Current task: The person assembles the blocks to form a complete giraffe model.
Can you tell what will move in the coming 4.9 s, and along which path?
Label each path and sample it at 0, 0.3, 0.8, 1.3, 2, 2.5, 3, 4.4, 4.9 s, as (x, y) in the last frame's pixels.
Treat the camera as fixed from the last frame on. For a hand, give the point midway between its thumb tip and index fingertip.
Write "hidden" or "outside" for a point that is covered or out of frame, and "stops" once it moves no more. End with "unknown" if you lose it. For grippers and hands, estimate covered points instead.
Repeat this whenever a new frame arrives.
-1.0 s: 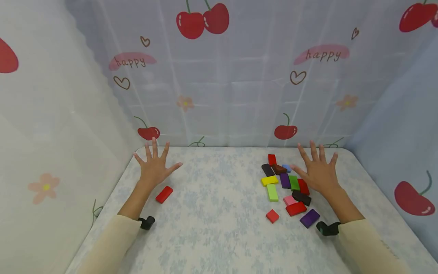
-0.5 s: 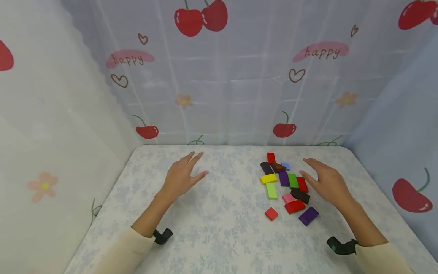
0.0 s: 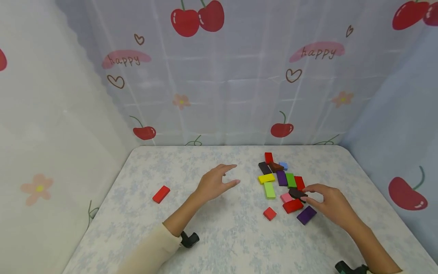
yellow rectangular block: (266, 178) (266, 178) (266, 178) (266, 177) (253, 183) (238, 196) (218, 207) (206, 205) (208, 206)
red rectangular block: (293, 205) (293, 205) (293, 205) (293, 207) (288, 207) (280, 205) (255, 211) (218, 220) (215, 219)
left hand: (240, 174) (254, 176) (262, 180) (264, 181) (251, 186) (235, 198) (215, 208) (205, 202) (208, 204)
right hand: (306, 196) (303, 205) (300, 206) (299, 208) (295, 211) (288, 210) (263, 215) (225, 223) (222, 222)

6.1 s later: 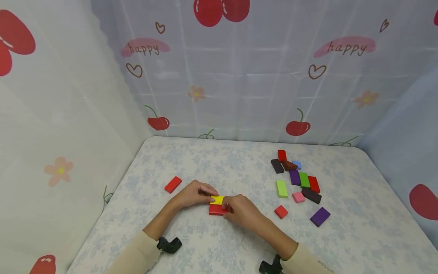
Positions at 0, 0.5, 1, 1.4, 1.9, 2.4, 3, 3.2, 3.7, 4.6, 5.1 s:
light green rectangular block: (282, 189) (282, 189) (282, 189) (281, 188) (278, 188) (262, 192) (240, 201) (238, 202) stops
right hand: (225, 214) (240, 200) (279, 186) (283, 192) (280, 192) (267, 195) (244, 203) stops

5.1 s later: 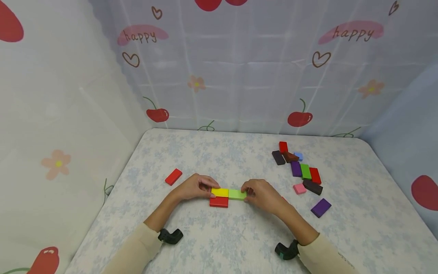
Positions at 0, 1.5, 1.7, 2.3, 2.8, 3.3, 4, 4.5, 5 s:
purple rectangular block: (321, 208) (321, 208) (321, 208) (322, 212) (321, 214) (310, 204) (265, 206) (248, 208) (245, 210)
right hand: (244, 197) (302, 197) (316, 205) (323, 213) (328, 215) (317, 209) (273, 210) (254, 211) (252, 215)

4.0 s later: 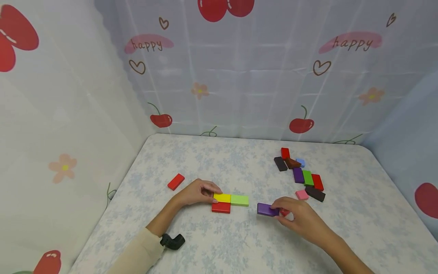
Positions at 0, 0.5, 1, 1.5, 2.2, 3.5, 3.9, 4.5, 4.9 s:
purple rectangular block: (268, 210) (250, 212) (247, 215) (242, 212) (238, 209) stops
right hand: (275, 215) (256, 216) (254, 220) (250, 216) (246, 214) (312, 196) (323, 199) (317, 202) (312, 200)

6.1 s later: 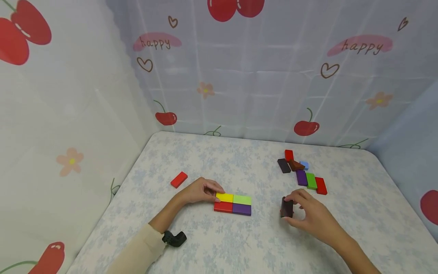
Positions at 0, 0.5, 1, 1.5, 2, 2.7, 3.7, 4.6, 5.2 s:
dark brown rectangular block: (287, 208) (248, 226) (229, 231) (229, 229) (220, 224) (216, 220) stops
right hand: (286, 211) (247, 228) (228, 235) (234, 236) (223, 231) (220, 227) (236, 214) (308, 172) (320, 179)

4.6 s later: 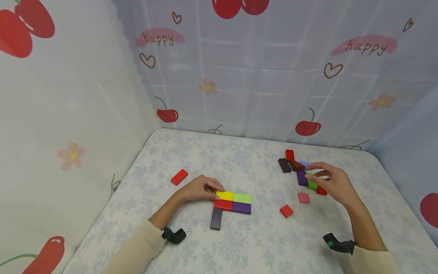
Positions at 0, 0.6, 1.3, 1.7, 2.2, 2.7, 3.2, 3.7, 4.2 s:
red rectangular block: (322, 190) (322, 190) (321, 184) (321, 179) (305, 175) (284, 180) (266, 190) (256, 212) (257, 231)
right hand: (309, 172) (321, 179) (319, 186) (320, 180) (305, 176) (284, 183) (266, 194) (255, 214) (256, 234)

